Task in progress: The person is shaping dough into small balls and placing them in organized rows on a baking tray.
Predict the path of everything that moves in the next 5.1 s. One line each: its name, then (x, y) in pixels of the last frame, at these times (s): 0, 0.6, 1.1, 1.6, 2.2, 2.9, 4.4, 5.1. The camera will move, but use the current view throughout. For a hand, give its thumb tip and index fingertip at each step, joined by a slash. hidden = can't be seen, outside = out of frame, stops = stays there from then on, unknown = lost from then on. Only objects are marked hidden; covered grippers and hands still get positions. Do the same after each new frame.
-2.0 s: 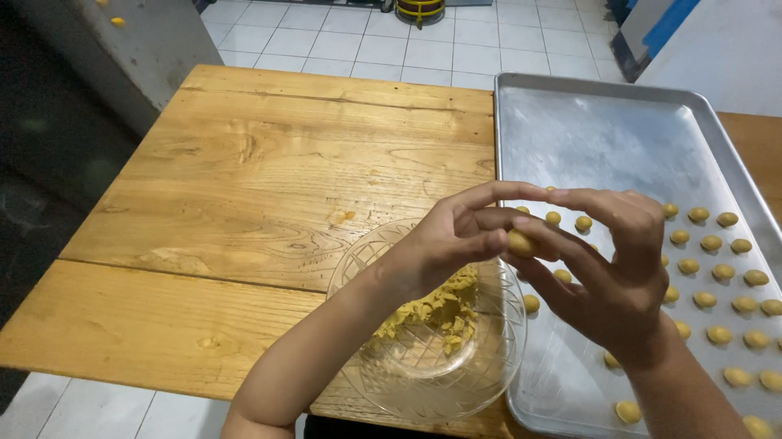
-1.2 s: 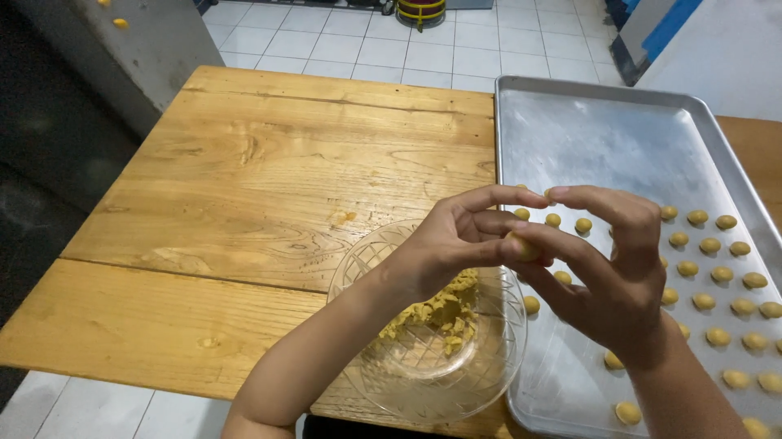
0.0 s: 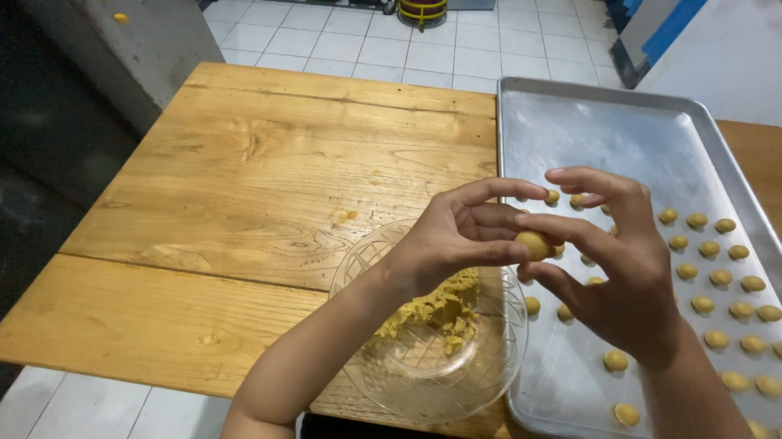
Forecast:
small yellow dough ball: (533, 245) (534, 253) (531, 257) (552, 249) (596, 334) (575, 345) stops
left hand: (524, 255)/(541, 195) (527, 258)/(553, 202) (531, 261)/(552, 205) (540, 262)/(562, 209) (546, 279)/(571, 214) (523, 288)/(545, 258) (410, 331)/(424, 318) (417, 333)/(451, 309)
right hand: (517, 267)/(526, 218) (513, 267)/(514, 233) (513, 264)/(512, 231) (523, 262)/(533, 236) (592, 354)/(588, 334) (567, 367)/(566, 329) (499, 304)/(493, 299) (499, 309)/(492, 296)

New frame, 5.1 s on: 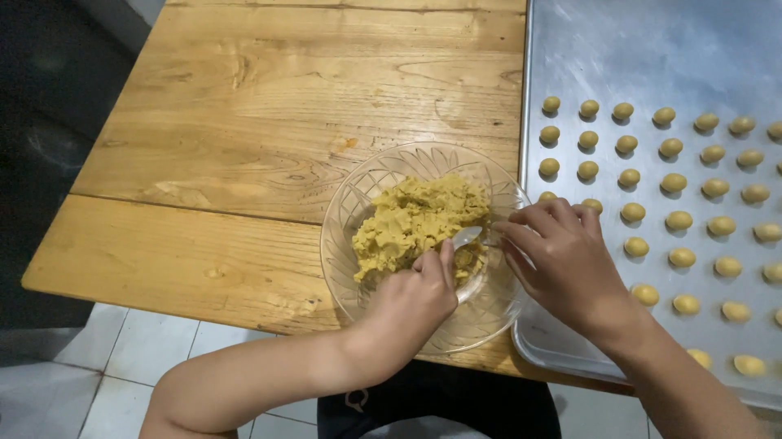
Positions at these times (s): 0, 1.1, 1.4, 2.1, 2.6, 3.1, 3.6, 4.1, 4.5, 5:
small yellow dough ball: hidden hidden hidden (469, 258) (473, 178) (445, 124) (489, 167) (494, 203) stops
translucent plastic spoon: (455, 243) (435, 305) (412, 317) (417, 265) (438, 201) (419, 157) (452, 184) (455, 220) (456, 213) (456, 213)
glass bowl of yellow dough: (428, 246) (428, 246) (427, 246) (429, 265) (423, 264) (423, 268) (423, 197) stops
left hand: (413, 270)/(451, 244) (381, 329)/(411, 314) (364, 336)/(375, 345) (408, 271)/(440, 271) (422, 216)/(454, 201) (407, 171)/(429, 148) (435, 194)/(459, 184) (447, 226)/(467, 215) stops
right hand: (505, 244)/(497, 230) (502, 246)/(495, 229) (501, 247)/(493, 229) (498, 256)/(468, 228) (488, 278)/(505, 219) (418, 377)/(423, 356) (532, 158)/(523, 119) (481, 215)/(473, 200) (496, 186)/(473, 196) (483, 210)/(472, 201)

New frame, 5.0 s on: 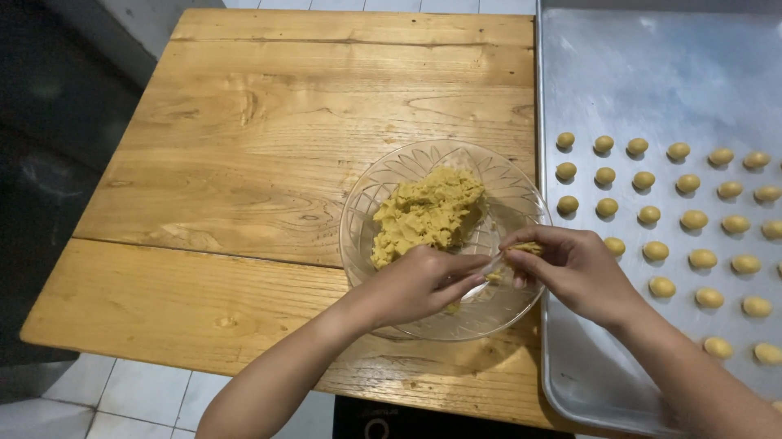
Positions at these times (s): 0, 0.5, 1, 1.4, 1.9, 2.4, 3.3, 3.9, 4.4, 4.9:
small yellow dough ball: (524, 250) (515, 254) (521, 244) (518, 244) (507, 215) (511, 219) (511, 234) (543, 222) (518, 235) (493, 230)
translucent plastic spoon: (489, 266) (488, 265) (488, 260) (485, 261) (476, 238) (479, 240) (483, 257) (481, 241) (431, 219) (383, 261)
left hand: (487, 281)/(496, 263) (483, 278)/(499, 260) (483, 274)/(494, 253) (483, 273)/(493, 252) (473, 254)/(483, 231) (474, 258)/(484, 234) (482, 279)/(493, 259) (470, 264)/(479, 244) (449, 225)/(446, 186) (501, 168)/(556, 133)
right hand: (512, 257)/(499, 247) (523, 242)/(503, 238) (548, 226)/(518, 214) (532, 230)/(531, 226) (509, 254)/(513, 236) (526, 234)/(532, 222) (507, 245)/(513, 218) (531, 231)/(539, 212) (533, 237)/(510, 231) (497, 228)/(492, 218)

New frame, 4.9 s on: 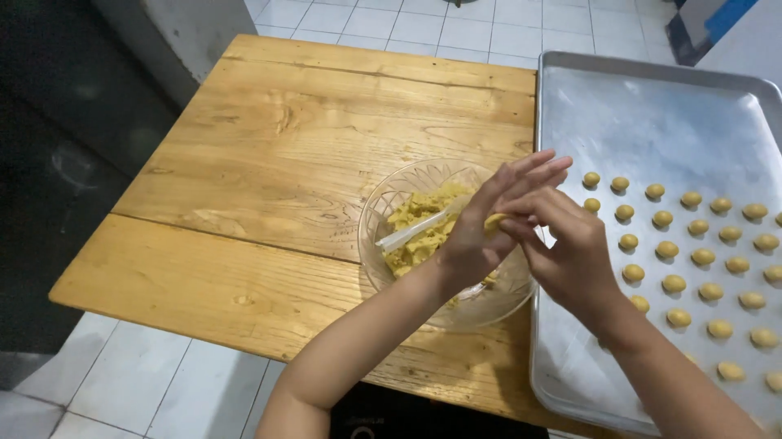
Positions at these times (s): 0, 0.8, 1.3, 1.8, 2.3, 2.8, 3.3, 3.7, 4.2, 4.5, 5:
left hand: (505, 169)/(549, 150) (465, 162)/(491, 151) (455, 181)/(512, 159) (463, 198)/(506, 153) (425, 211)/(437, 176) (470, 194)/(522, 166) (472, 192)/(527, 177) (472, 196)/(526, 183) (483, 220)/(533, 194) (463, 214)/(509, 179) (481, 217)/(501, 172)
right hand: (498, 222)/(494, 212) (462, 272)/(485, 209) (436, 221)/(449, 145) (422, 224)/(410, 147) (422, 240)/(393, 179) (407, 237)/(385, 170) (413, 232)/(396, 165) (405, 253)/(388, 179) (430, 247)/(420, 170) (401, 291)/(379, 219) (400, 291)/(379, 216)

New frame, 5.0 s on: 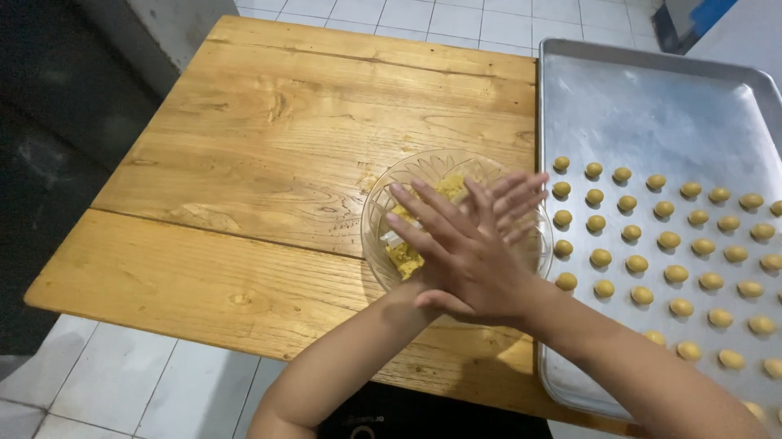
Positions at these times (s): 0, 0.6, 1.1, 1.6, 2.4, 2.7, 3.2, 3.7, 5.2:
small yellow dough ball: hidden hidden hidden hidden (466, 237) (478, 241) (552, 247) hidden (553, 257)
left hand: (495, 216)/(517, 168) (479, 195)/(535, 171) (476, 231)/(522, 189) (505, 246)/(542, 202) (466, 181)/(508, 183) (474, 183)/(522, 185) (549, 245)/(565, 222) (550, 250)/(561, 218) (546, 258)/(563, 231)
right hand: (413, 295)/(388, 215) (410, 297)/(383, 218) (414, 289)/(381, 211) (412, 292)/(379, 210) (497, 215)/(495, 186) (481, 260)/(481, 231) (534, 252)/(551, 226) (533, 243)/(548, 228) (540, 250)/(559, 237)

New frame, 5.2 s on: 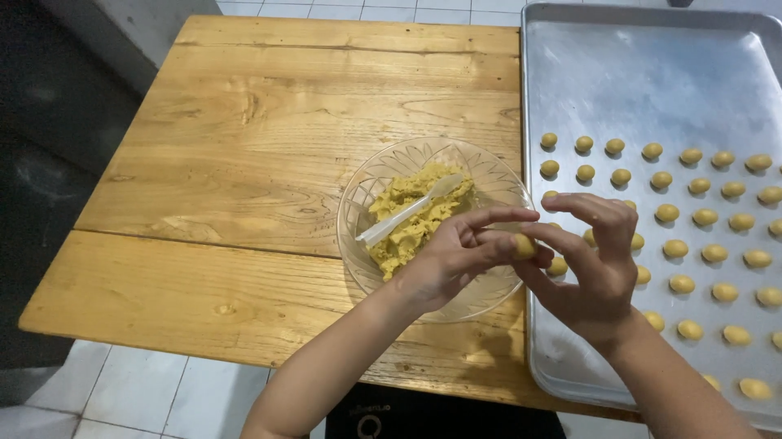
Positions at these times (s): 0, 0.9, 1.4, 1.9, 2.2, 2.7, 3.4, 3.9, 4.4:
small yellow dough ball: (523, 246) (522, 253) (518, 251) (516, 248) (516, 251) (529, 243) (565, 305) stops
left hand: (512, 249)/(535, 216) (512, 251)/(532, 216) (507, 242)/(535, 219) (505, 242)/(533, 216) (509, 248)/(530, 214) (503, 235)/(529, 206) (510, 231)/(531, 213) (508, 231)/(533, 216) (501, 226)/(528, 217)
right hand: (511, 239)/(527, 225) (500, 244)/(514, 229) (502, 249)/(513, 227) (503, 242)/(515, 228) (495, 247)/(517, 225) (517, 246)/(532, 220) (566, 314)/(566, 307) (579, 291)/(571, 282) (563, 317)/(552, 299)

